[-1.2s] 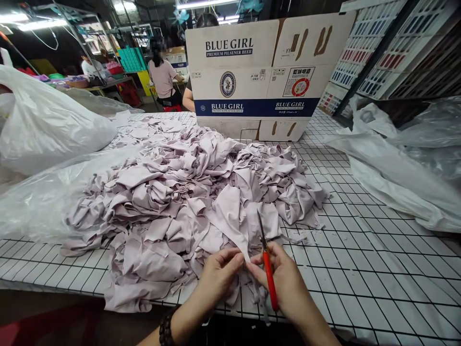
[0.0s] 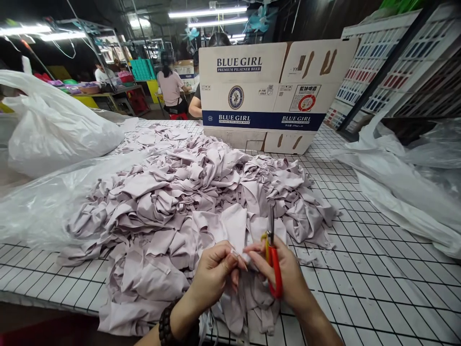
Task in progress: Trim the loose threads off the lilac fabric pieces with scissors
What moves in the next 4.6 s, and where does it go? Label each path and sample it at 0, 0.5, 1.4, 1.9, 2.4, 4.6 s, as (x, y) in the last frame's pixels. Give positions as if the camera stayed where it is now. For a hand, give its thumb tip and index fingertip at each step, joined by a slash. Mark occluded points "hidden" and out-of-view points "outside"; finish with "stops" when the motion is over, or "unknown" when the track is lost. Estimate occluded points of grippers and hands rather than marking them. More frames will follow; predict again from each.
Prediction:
red and yellow scissors: (272, 248) (268, 269) (268, 274) (267, 274) (268, 274) (383, 295)
lilac fabric piece: (234, 231) (233, 229) (233, 231) (233, 229) (233, 229) (239, 249)
right hand: (248, 255)/(258, 254) (263, 280)/(272, 269) (261, 282)/(275, 282) (261, 281)/(276, 283) (263, 277)/(281, 284) (256, 212)/(248, 213)

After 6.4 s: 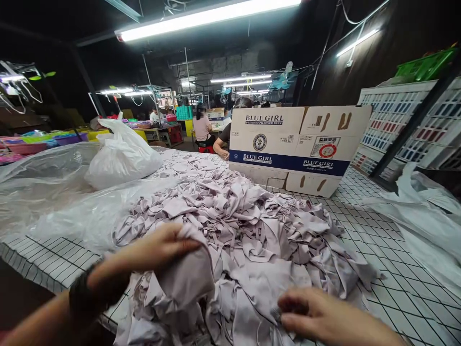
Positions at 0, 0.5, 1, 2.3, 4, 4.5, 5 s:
red and yellow scissors: outside outside outside outside outside (274, 305) (264, 302)
lilac fabric piece: (184, 274) (179, 133) hidden hidden hidden hidden hidden
lilac fabric piece: hidden hidden (225, 194) (215, 236) (222, 239) stops
left hand: (205, 245)/(196, 259) (214, 147)/(200, 154) (217, 196)/(221, 194) (226, 298)/(240, 303) (253, 287)/(260, 306) (244, 286)/(249, 312) (244, 289)/(243, 318)

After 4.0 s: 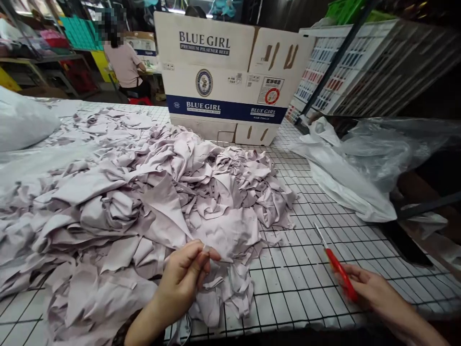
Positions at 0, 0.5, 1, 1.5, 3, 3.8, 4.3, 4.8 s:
red and yellow scissors: (332, 258) (228, 266) (217, 268) (222, 269) (222, 276) (262, 241) (294, 239) (268, 189)
lilac fabric piece: (167, 213) (164, 215) (165, 215) (166, 214) (166, 218) (202, 234) (203, 232) (232, 265)
left hand: (209, 252)/(219, 263) (200, 254)/(207, 274) (200, 256)/(202, 281) (203, 255)/(206, 281) (204, 259)/(213, 279) (151, 222)/(163, 207) (139, 211)/(156, 198) (224, 250)/(228, 268)
right hand: (329, 272)/(333, 273) (231, 286)/(243, 261) (226, 281)/(237, 266) (228, 278)/(242, 274) (224, 280)/(247, 279) (241, 246)/(251, 254) (261, 237)/(272, 247) (246, 183)/(256, 184)

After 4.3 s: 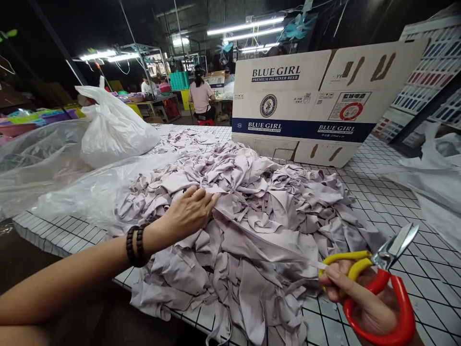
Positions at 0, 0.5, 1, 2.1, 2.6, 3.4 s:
red and yellow scissors: (377, 269) (329, 206) (328, 259) (311, 299) (309, 302) (309, 304)
lilac fabric piece: (256, 240) (286, 282) (283, 262) (289, 244) stops
left hand: (206, 207)/(218, 200) (287, 254)/(286, 278) (293, 256)/(301, 283) (287, 261)/(278, 288) (283, 264)/(280, 288) (284, 263)/(283, 290)
right hand: (324, 268)/(339, 287) (308, 204)/(320, 208) (290, 263)/(299, 260) (301, 300)/(315, 303) (296, 301)/(315, 313) (298, 299)/(308, 309)

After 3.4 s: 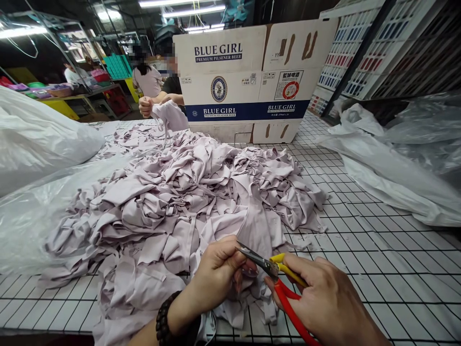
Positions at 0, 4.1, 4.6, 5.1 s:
red and yellow scissors: (277, 274) hidden hidden (266, 156)
lilac fabric piece: (170, 116) (177, 126) (165, 117) (206, 183)
left hand: (249, 248)/(253, 272) (149, 109)/(149, 112) (142, 88)/(146, 89) (185, 147)/(187, 152)

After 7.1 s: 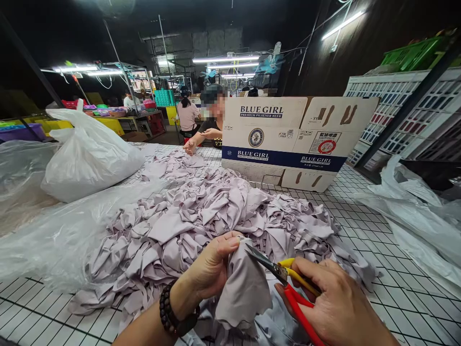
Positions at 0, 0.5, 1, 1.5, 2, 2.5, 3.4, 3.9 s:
red and yellow scissors: (286, 279) (283, 275) (280, 273) (277, 268) (274, 266) (274, 263) (270, 260) (268, 261)
right hand: (286, 286)/(295, 294) (285, 278)/(290, 285) (281, 274)/(294, 290) (278, 265)/(286, 277) (273, 265)/(280, 269) (268, 264)/(284, 271) (267, 261)/(281, 268) (263, 264)/(280, 271)

